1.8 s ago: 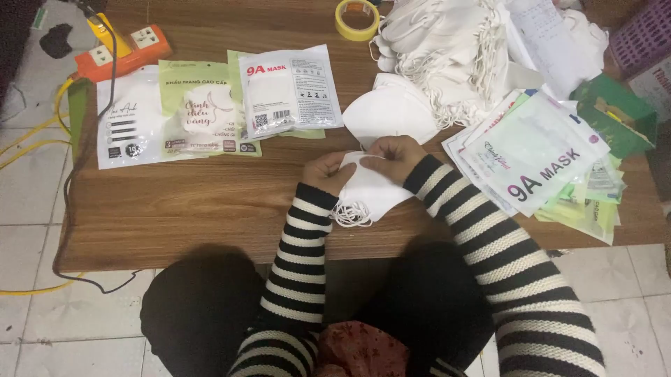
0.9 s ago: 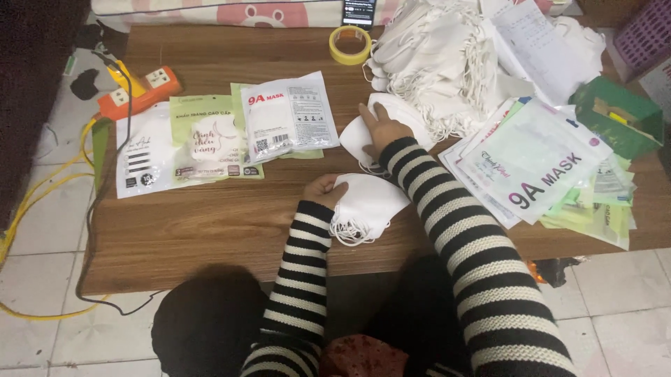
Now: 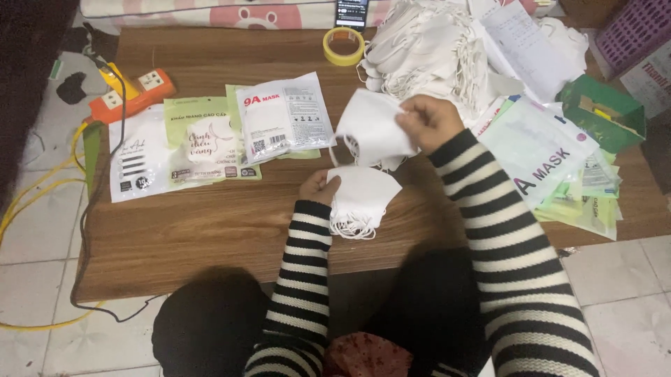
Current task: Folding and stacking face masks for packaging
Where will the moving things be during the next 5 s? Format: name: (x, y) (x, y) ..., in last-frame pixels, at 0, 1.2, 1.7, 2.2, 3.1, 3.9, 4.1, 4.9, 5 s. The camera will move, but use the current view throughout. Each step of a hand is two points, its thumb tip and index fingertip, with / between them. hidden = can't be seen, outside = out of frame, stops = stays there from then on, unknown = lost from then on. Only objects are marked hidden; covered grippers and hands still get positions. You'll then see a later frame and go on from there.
white folded face mask: (373, 126) (370, 198) (368, 201) (369, 202) (367, 202) (367, 201) (367, 204) hidden hidden
white folded face mask: hidden (381, 122) (381, 122) (381, 122) (381, 122) (383, 123) (380, 142) (364, 196) (364, 197)
left hand: (335, 177)/(335, 173) (344, 177)/(337, 155) (342, 187)/(351, 181) (342, 188)/(350, 182) (341, 187)/(350, 183) (342, 187)/(350, 183) (342, 185)/(349, 182) (339, 178)/(341, 180) (339, 178)/(342, 181)
right hand: (398, 119)/(397, 113) (394, 145)/(395, 134) (394, 139)/(405, 123) (400, 139)/(404, 123) (404, 139)/(405, 122) (401, 124)/(406, 118) (390, 141)/(392, 137) (390, 143)/(396, 124) (393, 142)/(402, 116)

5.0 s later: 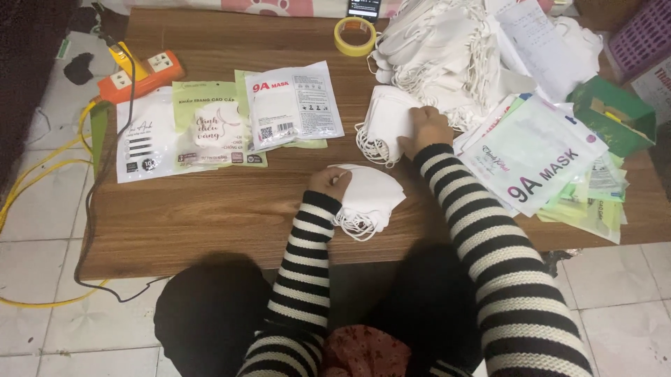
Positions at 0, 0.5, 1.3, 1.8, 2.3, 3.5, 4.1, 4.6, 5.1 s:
white folded face mask: (370, 193) (367, 181) (341, 172) hidden hidden hidden hidden hidden hidden
white folded face mask: (388, 115) (394, 119) (382, 159) (361, 171) (373, 178) (363, 190) (361, 193) (372, 192) (340, 152)
left hand: (345, 173)/(348, 175) (343, 165)/(343, 163) (324, 157)/(324, 153) (328, 153)/(331, 149) (350, 158)/(347, 157) (365, 167)/(367, 171) (365, 170)/(368, 169) (363, 171)/(363, 171) (305, 137)/(305, 131)
right hand: (402, 138)/(412, 112) (413, 121)/(413, 114) (397, 144)/(395, 141) (373, 156)/(373, 154) (366, 71)/(361, 53) (372, 47)/(376, 5) (372, 46)/(379, 6) (353, 62)/(354, 47) (388, 135)/(382, 123)

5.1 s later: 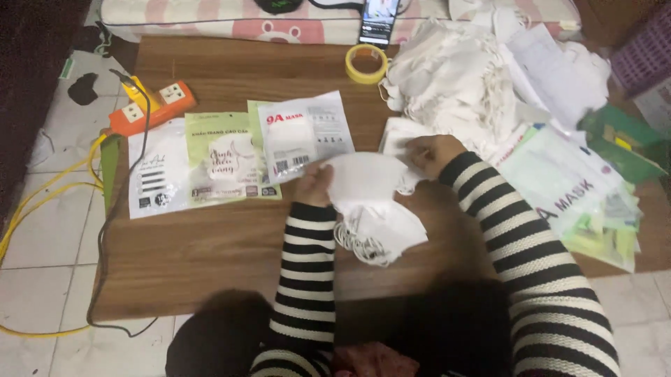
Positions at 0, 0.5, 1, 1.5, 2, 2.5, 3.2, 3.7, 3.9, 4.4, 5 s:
white folded face mask: (365, 180) (359, 193) (378, 217) (384, 220) hidden hidden hidden hidden hidden hidden hidden
white folded face mask: (404, 136) (404, 136) (400, 158) (408, 203) (373, 229) (382, 237) (395, 236) (394, 239) (394, 238) (394, 241) hidden
white folded face mask: hidden hidden hidden hidden (404, 145) (404, 145) (404, 145) (404, 145) (404, 145) (408, 148) (392, 204)
left hand: (329, 166)/(329, 159) (321, 186)/(328, 179) (352, 199)/(352, 188) (349, 194)/(350, 186) (339, 187)/(345, 181) (357, 194)/(356, 181) (362, 196)/(362, 182) (362, 197)/(363, 183) (362, 198)/(362, 184) (361, 199)/(358, 179) (352, 184)/(356, 190)
right hand: (415, 161)/(408, 148) (409, 157)/(419, 121) (418, 154)/(411, 139) (420, 153)/(420, 148) (381, 191)/(381, 188) (407, 160)/(410, 152) (423, 159)/(430, 143) (427, 156)/(431, 140) (426, 155)/(431, 137) (429, 148)/(431, 140) (417, 182)/(415, 182)

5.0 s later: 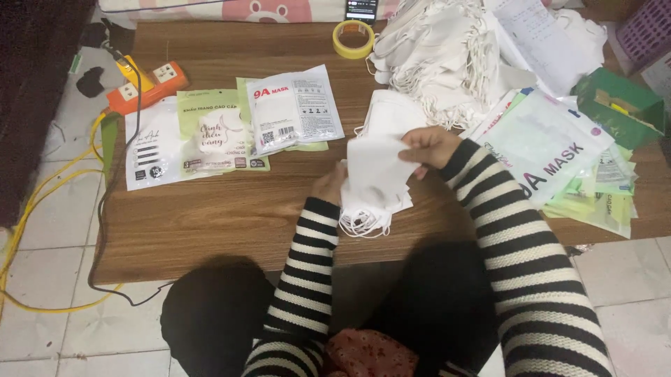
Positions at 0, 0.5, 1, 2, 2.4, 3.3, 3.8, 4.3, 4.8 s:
white folded face mask: (377, 168) (373, 189) (368, 182) (332, 161) hidden hidden hidden hidden hidden
white folded face mask: (394, 111) (394, 111) (394, 111) (387, 121) (357, 166) (347, 163) (348, 169) (349, 171) (355, 179)
left hand: (340, 160)/(343, 169) (352, 172)/(353, 172) (351, 165)/(355, 158) (311, 158)/(315, 151) (318, 160)/(320, 151) (308, 157)/(311, 146) (314, 158)/(319, 150) (315, 159)/(319, 152) (324, 161)/(329, 155)
right hand: (401, 155)/(400, 155) (391, 158)/(391, 154) (407, 139)/(419, 107) (419, 109)/(417, 103) (382, 146)/(377, 142) (401, 133)/(403, 121) (411, 137)/(419, 111) (414, 135)/(416, 112) (423, 105)/(422, 101)

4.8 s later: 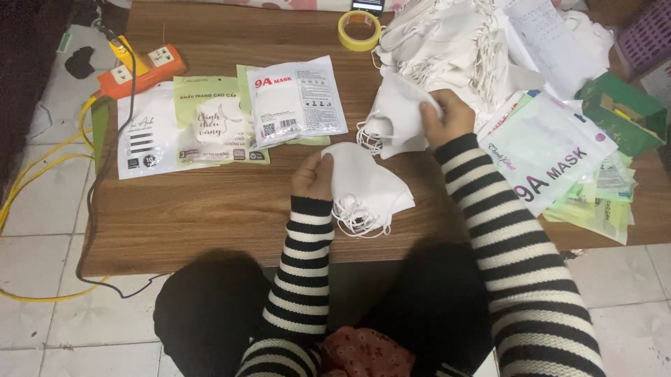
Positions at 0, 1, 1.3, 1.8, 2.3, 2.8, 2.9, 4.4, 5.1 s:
white folded face mask: (404, 113) (362, 171) (356, 163) (362, 168) (363, 170) (363, 171) (364, 171) hidden hidden
white folded face mask: hidden (396, 113) (396, 113) (396, 113) (396, 113) (392, 116) (393, 116) (370, 165) (366, 172)
right hand: (428, 103)/(428, 99) (376, 156)/(375, 156) (395, 134)/(396, 131) (409, 138)/(423, 117) (417, 137)/(421, 123) (418, 134)/(419, 123) (417, 133)/(418, 123) (388, 150)/(384, 148) (374, 153)/(374, 149)

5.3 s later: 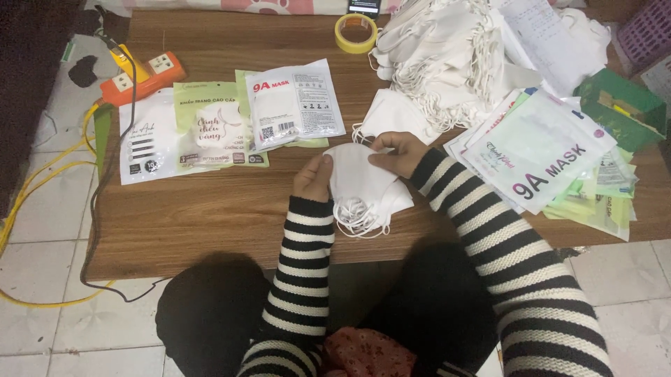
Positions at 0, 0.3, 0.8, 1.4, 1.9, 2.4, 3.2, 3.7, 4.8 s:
white folded face mask: (394, 112) (394, 112) (394, 112) (390, 116) (390, 128) (361, 175) (374, 190) (374, 191) hidden
white folded face mask: hidden hidden hidden hidden hidden (393, 113) (392, 120) (406, 114) (354, 170)
left hand: (326, 158)/(334, 150) (342, 163)/(318, 133) (334, 165)/(334, 152) (324, 164)/(323, 150) (338, 159)/(343, 155) (332, 160)/(335, 158) (353, 168)/(359, 172) (357, 171)/(357, 170) (323, 157)/(329, 151)
right hand: (372, 158)/(373, 155) (373, 157)/(373, 154) (400, 142)/(407, 125) (412, 129)/(417, 117) (421, 116)/(420, 111) (380, 156)/(377, 153) (414, 136)/(427, 118) (438, 104)/(438, 101) (377, 150)/(374, 147)

